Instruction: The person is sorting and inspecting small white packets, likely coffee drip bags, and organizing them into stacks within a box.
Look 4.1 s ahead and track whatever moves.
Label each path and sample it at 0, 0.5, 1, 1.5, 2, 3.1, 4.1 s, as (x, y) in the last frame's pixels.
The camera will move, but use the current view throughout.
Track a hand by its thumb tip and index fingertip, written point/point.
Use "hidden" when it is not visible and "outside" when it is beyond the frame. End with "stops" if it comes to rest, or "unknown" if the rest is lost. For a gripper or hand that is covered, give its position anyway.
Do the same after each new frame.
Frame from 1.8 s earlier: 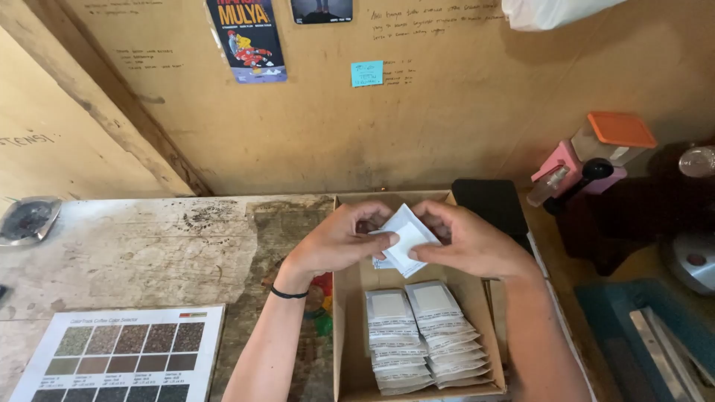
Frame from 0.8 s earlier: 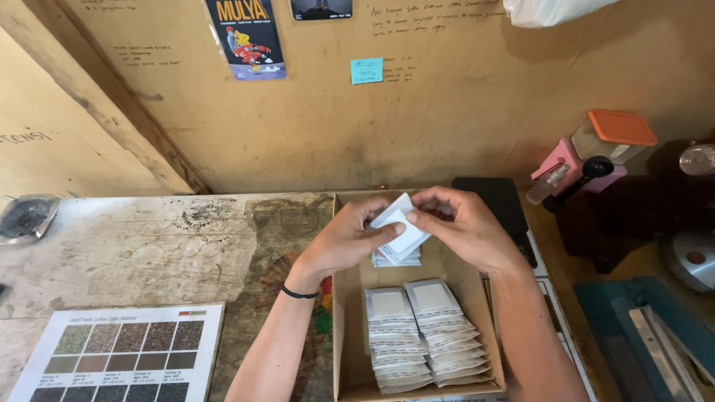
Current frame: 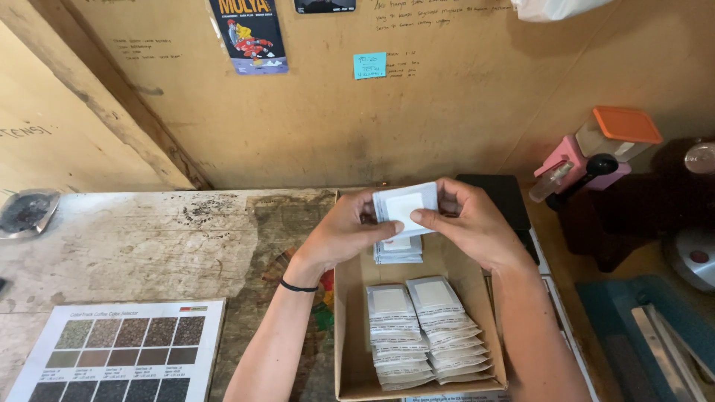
white drip coffee packet: (406, 210) (405, 207) (416, 220) (409, 210) (414, 209) (411, 217) (404, 218)
left hand: (407, 227)/(403, 214) (405, 219)/(409, 202) (411, 225)/(413, 216) (411, 212)/(410, 203) (410, 219)/(410, 206) (396, 219)/(389, 221) (383, 211)/(385, 212)
right hand: (410, 214)/(419, 208) (408, 220)/(417, 205) (425, 205)/(423, 193) (420, 203)/(424, 203) (412, 216)/(416, 204) (423, 203)/(424, 206) (417, 217)/(416, 199)

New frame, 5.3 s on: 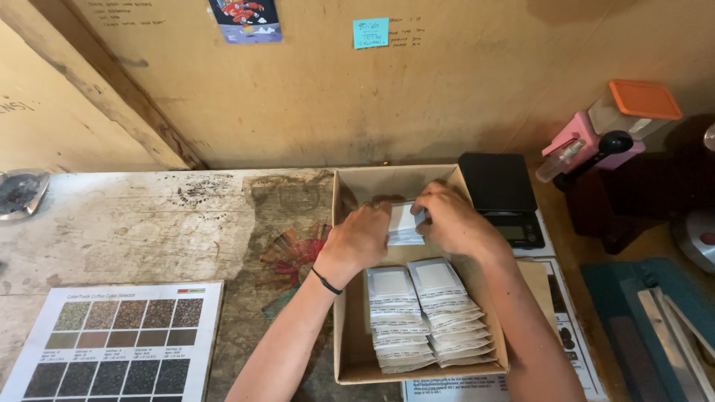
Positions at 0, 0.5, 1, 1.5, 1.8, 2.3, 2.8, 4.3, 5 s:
white drip coffee packet: (389, 283) (389, 283) (389, 283) (389, 283) (389, 283) (398, 287) (402, 256) (417, 215) (423, 214)
left hand: (382, 244)/(384, 224) (377, 250)/(384, 229) (379, 248)/(391, 233) (384, 249)/(394, 240) (403, 301)/(398, 280) (391, 290)/(391, 277) (394, 257)/(394, 254) (418, 224)/(409, 221) (427, 227)/(415, 225)
right hand: (422, 228)/(415, 215) (422, 231)/(419, 227) (427, 231)/(426, 233) (427, 234)/(424, 234) (437, 234)/(428, 234) (435, 238)/(427, 239) (431, 235)/(424, 239) (422, 207)/(419, 187) (426, 205)/(426, 193)

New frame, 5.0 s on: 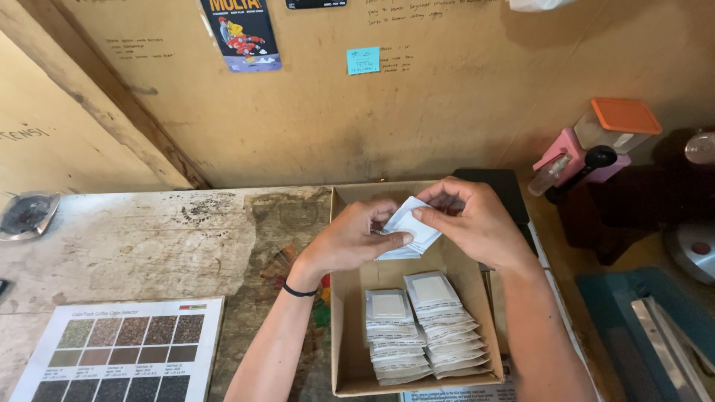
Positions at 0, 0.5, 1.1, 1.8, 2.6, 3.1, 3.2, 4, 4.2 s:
white drip coffee packet: (412, 226) (408, 220) (405, 216) (414, 226) (413, 230) (412, 216) (410, 213) (404, 200) (405, 199)
left hand: (416, 238)/(405, 236) (405, 222)/(395, 234) (402, 204)/(407, 208) (412, 245)/(412, 227) (416, 249)/(420, 228) (419, 233)/(420, 215) (417, 227)/(417, 209) (407, 205)/(407, 190) (408, 208)/(405, 190)
right hand: (416, 217)/(415, 205) (408, 208)/(406, 201) (417, 199)/(418, 197) (409, 204)/(412, 212) (403, 203)/(406, 206) (407, 203)/(410, 196) (406, 198)/(409, 192) (413, 196)/(419, 204) (414, 193)/(420, 201)

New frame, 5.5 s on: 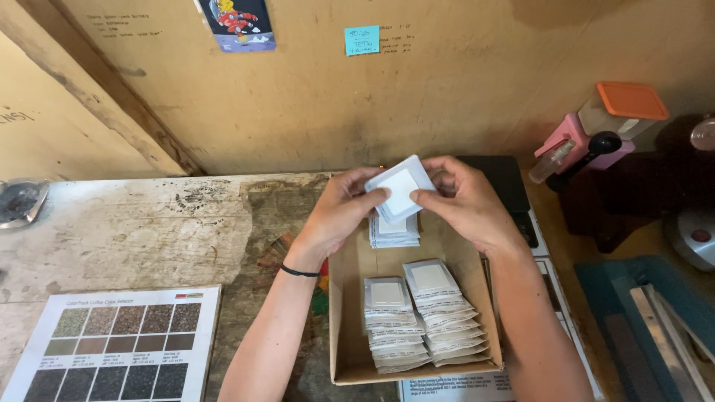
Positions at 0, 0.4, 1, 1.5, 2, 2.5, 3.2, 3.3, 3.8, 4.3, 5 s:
white drip coffee packet: (400, 190) (396, 203) (397, 219) (398, 218) (398, 218) (398, 216) (393, 222) (390, 221) (368, 215) (358, 219) hidden
small stack of white packets: (394, 233) (394, 233) (394, 233) (394, 233) (394, 233) (394, 233) (392, 244) (388, 243) (360, 248) (360, 248) (356, 255)
left hand: (390, 192)/(391, 172) (382, 200)/(373, 176) (380, 237)/(383, 219) (383, 245)/(388, 221) (382, 242)/(389, 220) (384, 242)/(392, 224) (378, 252)/(383, 238) (371, 252)/(378, 242) (346, 231)/(356, 223) (333, 235)/(337, 224) (344, 242)/(342, 238)
right hand: (411, 196)/(417, 167) (415, 205)/(416, 173) (416, 230)/(410, 222) (415, 233)/(414, 227) (417, 261)/(412, 254) (411, 219)/(413, 209) (397, 221)/(407, 229) (395, 220)/(404, 221) (361, 220)/(367, 215) (361, 221)/(377, 216) (359, 279)/(352, 219)

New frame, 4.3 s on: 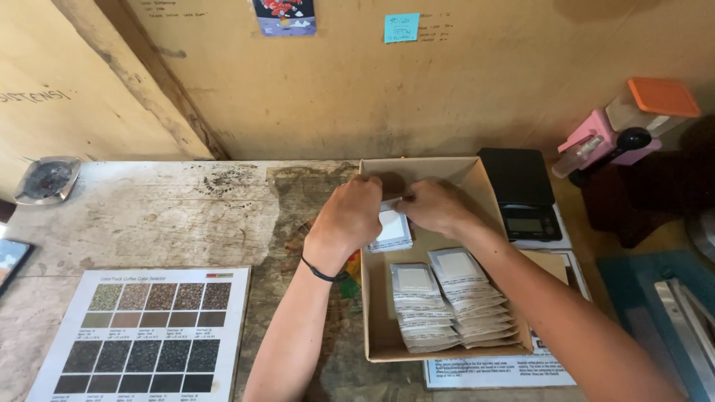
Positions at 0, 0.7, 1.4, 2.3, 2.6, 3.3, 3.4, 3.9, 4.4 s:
white drip coffee packet: (455, 266) (455, 266) (455, 266) (455, 266) (455, 266) (449, 268) (445, 261) (447, 256) (456, 205)
small stack of white packets: (391, 231) (390, 239) (388, 238) (397, 227) (414, 229) (430, 213) stops
left hand: (367, 218)/(370, 208) (377, 226)/(374, 222) (381, 228)/(382, 227) (375, 233)/(376, 225) (394, 229)/(395, 226) (414, 245)/(417, 245) (417, 245)/(419, 245) (422, 245)/(424, 244) (455, 232)/(442, 217)
right hand: (393, 206)/(406, 203) (392, 261)/(385, 204) (395, 257)/(391, 200) (412, 238)/(409, 198) (452, 287)/(442, 258) (456, 274)/(455, 268) (456, 265)/(454, 268) (464, 258)/(463, 261) (484, 188)/(485, 199)

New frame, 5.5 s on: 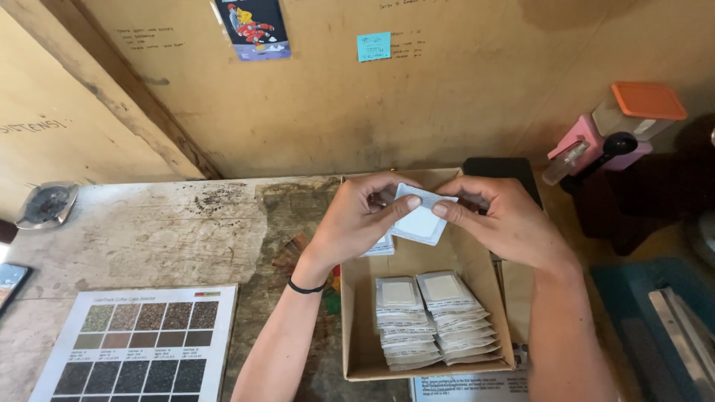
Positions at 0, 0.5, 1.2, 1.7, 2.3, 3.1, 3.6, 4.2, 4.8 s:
white drip coffee packet: (421, 214) (425, 216) (431, 213) (426, 222) (425, 211) (424, 199) (426, 190) (424, 201) (423, 208)
left hand: (418, 201)/(422, 189) (428, 200)/(432, 187) (425, 192)/(427, 185) (414, 188)/(423, 185) (413, 183)/(417, 193) (408, 187)/(406, 188) (406, 194)/(405, 192) (406, 199)/(405, 189) (404, 195)/(404, 183)
right hand: (435, 204)/(429, 206) (438, 197)/(433, 197) (435, 199)/(439, 207) (425, 207)/(428, 199) (419, 223)/(425, 188) (426, 208)/(427, 173) (429, 200)/(431, 169) (431, 206)/(434, 170) (424, 210)/(426, 180)

